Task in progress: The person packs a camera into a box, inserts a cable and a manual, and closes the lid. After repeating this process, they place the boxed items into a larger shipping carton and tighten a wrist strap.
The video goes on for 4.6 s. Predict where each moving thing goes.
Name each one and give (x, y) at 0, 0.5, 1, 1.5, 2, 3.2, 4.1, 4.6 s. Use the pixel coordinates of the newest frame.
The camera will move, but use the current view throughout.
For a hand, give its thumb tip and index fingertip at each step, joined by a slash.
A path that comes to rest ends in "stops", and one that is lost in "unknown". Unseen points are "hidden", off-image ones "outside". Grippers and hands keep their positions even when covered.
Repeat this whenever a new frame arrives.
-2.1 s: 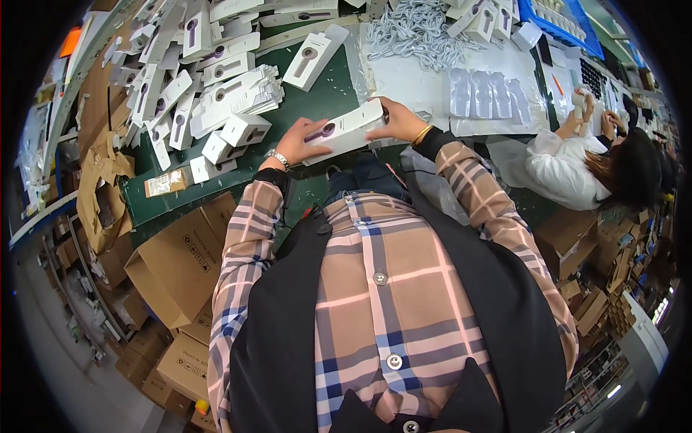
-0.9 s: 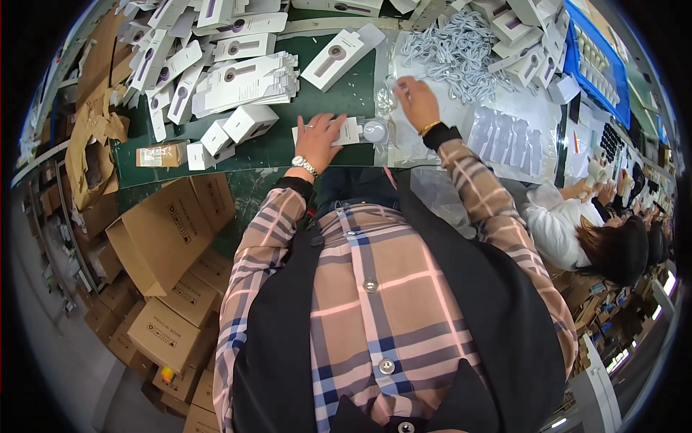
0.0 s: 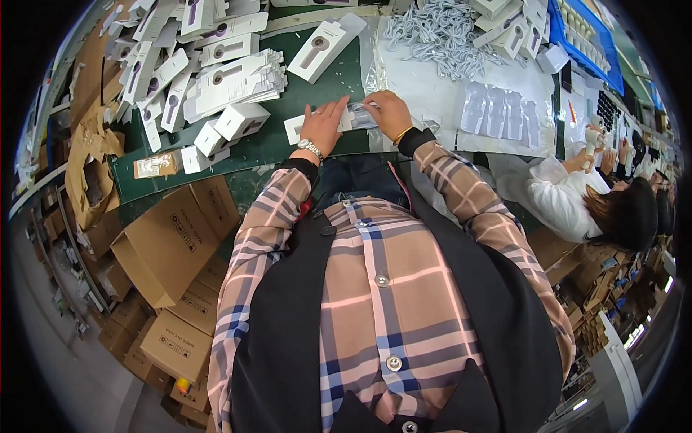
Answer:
white product box: (318, 124) (318, 123) (320, 124) (332, 120) (337, 109) (337, 114) (335, 114) (338, 107)
handheld device in clear plastic tray: (363, 117) (360, 116) (356, 114) (348, 112) (337, 109) hidden hidden hidden
left hand: (338, 133)/(347, 96) (338, 132)/(347, 96) (339, 131)/(348, 94) (344, 132)/(339, 104) (328, 123)/(320, 101) (330, 119)/(341, 103) (334, 131)/(337, 102) (340, 122)/(334, 88)
right hand: (367, 106)/(367, 104) (361, 109)/(363, 109) (363, 116)/(359, 112) (368, 113)/(370, 108) (358, 106)/(353, 94) (348, 128)/(348, 115) (351, 132)/(345, 123) (347, 124)/(346, 116)

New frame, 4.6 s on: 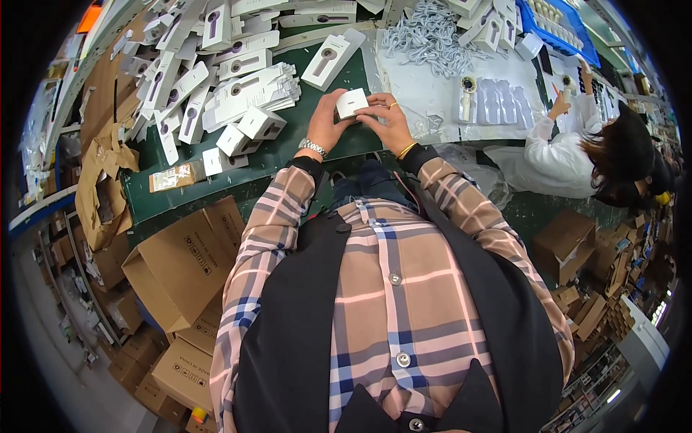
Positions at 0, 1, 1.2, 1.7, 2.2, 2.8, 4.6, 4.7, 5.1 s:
white product box: (351, 105) (354, 110) (356, 109) (355, 109) (354, 110) (353, 110) (278, 120) stops
left hand: (354, 121)/(346, 89) (346, 116)/(345, 83) (347, 114)/(347, 82) (352, 126)/(350, 86) (352, 126)/(354, 92) (355, 124)/(357, 94) (274, 196)/(272, 189) (261, 220)/(257, 215) (235, 188)/(218, 182)

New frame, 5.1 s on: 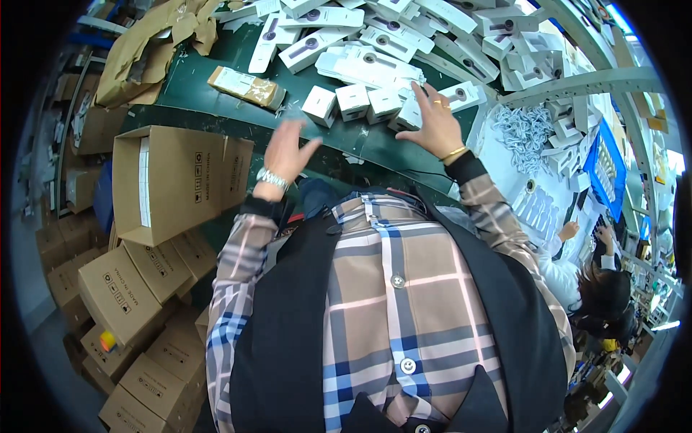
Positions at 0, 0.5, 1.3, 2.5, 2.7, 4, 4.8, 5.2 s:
white product box: (409, 115) (409, 109) (370, 127) (149, 181) (164, 179) hidden hidden hidden
white product box: (319, 106) (321, 110) (301, 129) (131, 275) (131, 263) (147, 163) hidden hidden
white product box: (353, 102) (353, 102) (315, 126) (112, 259) (111, 246) (140, 151) hidden hidden
white product box: (384, 105) (384, 105) (346, 128) (146, 195) (161, 191) hidden hidden hidden
left hand: (320, 142)/(304, 124) (322, 121)/(327, 86) (306, 139)/(303, 114) (128, 263)/(117, 273) (128, 250)/(117, 260) (150, 156)/(140, 156) (180, 149)/(169, 147) (149, 166)/(144, 170)
right hand: (404, 127)/(417, 82) (409, 125)/(406, 87) (363, 142)/(357, 111) (156, 181)/(144, 181) (170, 178)/(159, 179) (137, 124)/(135, 120) (155, 136)/(149, 127) (155, 120)/(154, 112)

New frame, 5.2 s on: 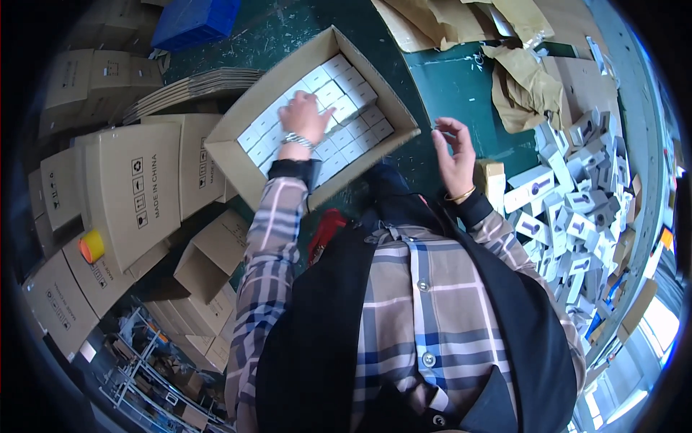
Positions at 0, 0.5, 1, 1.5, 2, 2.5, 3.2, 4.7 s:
white product box: (525, 307) (525, 307) (525, 307) (525, 307) (517, 298) (494, 353) (502, 314) (496, 328)
handheld device in clear plastic tray: hidden hidden (493, 362) (493, 362) (493, 362) (493, 362) (494, 353) (497, 340)
left hand: (331, 110)/(314, 99) (450, 209)/(449, 200) (499, 283)/(503, 278) (501, 313)/(505, 308) (496, 313)/(502, 303) (486, 352)/(490, 335) (486, 309)/(504, 300) (483, 321)/(500, 318)
right hand: (434, 134)/(440, 121) (482, 246)/(482, 242) (494, 313)/(493, 312) (489, 333)/(489, 333) (521, 291)/(525, 291) (496, 354)/(498, 351) (490, 346)/(496, 344) (500, 331)/(488, 328)

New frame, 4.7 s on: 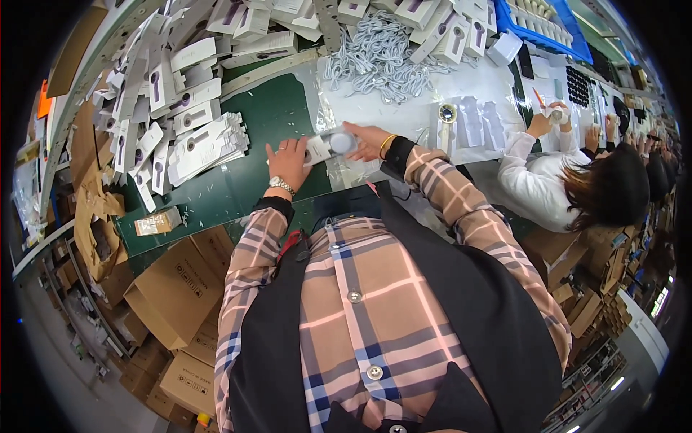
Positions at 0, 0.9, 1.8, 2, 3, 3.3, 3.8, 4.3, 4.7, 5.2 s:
white product box: (303, 155) (298, 155) (303, 158) (307, 158) (293, 143) (296, 146) (293, 151) stops
handheld device in clear plastic tray: (339, 143) (334, 138) (333, 146) (328, 146) (295, 144) hidden hidden hidden hidden hidden
left hand: (308, 169)/(305, 138) (320, 159)/(315, 131) (326, 163)/(323, 134) (327, 162)/(321, 134) (289, 151)/(282, 130) (303, 143)/(301, 121) (300, 140)/(302, 127) (293, 147)/(304, 127) (303, 163)/(299, 131) (298, 158)/(296, 128)
right hand: (341, 127)/(343, 146) (348, 132)/(349, 130) (342, 139)/(337, 134) (344, 142)/(337, 133) (313, 135)/(312, 124) (303, 140)/(305, 118) (312, 151)/(309, 137) (316, 149)/(314, 141) (319, 156)/(313, 150) (309, 158)/(310, 152)

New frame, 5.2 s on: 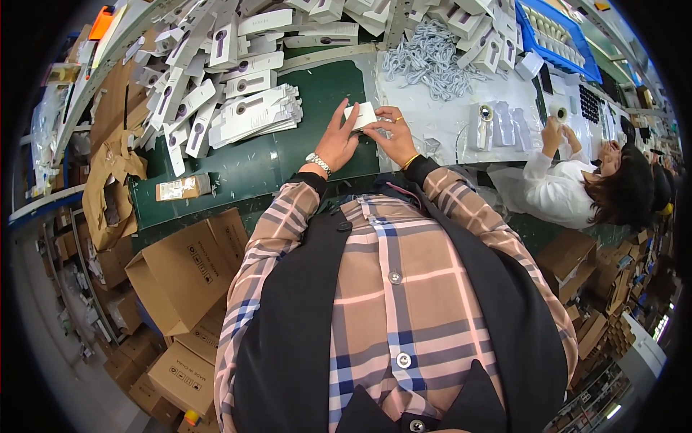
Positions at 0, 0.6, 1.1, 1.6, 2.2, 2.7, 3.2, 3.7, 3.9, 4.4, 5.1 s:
white product box: (360, 116) (361, 115) (360, 115) (361, 118) (360, 116) (359, 116) (359, 116) (358, 116) (360, 115) (334, 119) (240, 168)
left hand: (355, 133)/(359, 102) (357, 133)/(359, 104) (360, 133)/(360, 105) (361, 134)/(359, 106) (358, 132)/(360, 106) (358, 132)/(359, 106) (358, 133)/(359, 106) (357, 133)/(359, 106) (359, 134)/(360, 105) (333, 127)/(319, 108) (239, 176)/(219, 175)
right hand: (366, 133)/(368, 127) (365, 130)/(370, 129) (363, 131)/(368, 130) (369, 134)/(372, 130) (370, 134)/(367, 128) (376, 134)/(366, 130) (377, 135)/(366, 130) (371, 133)/(366, 128) (369, 130)/(368, 125) (401, 94)/(402, 88) (495, 20)/(490, 20)

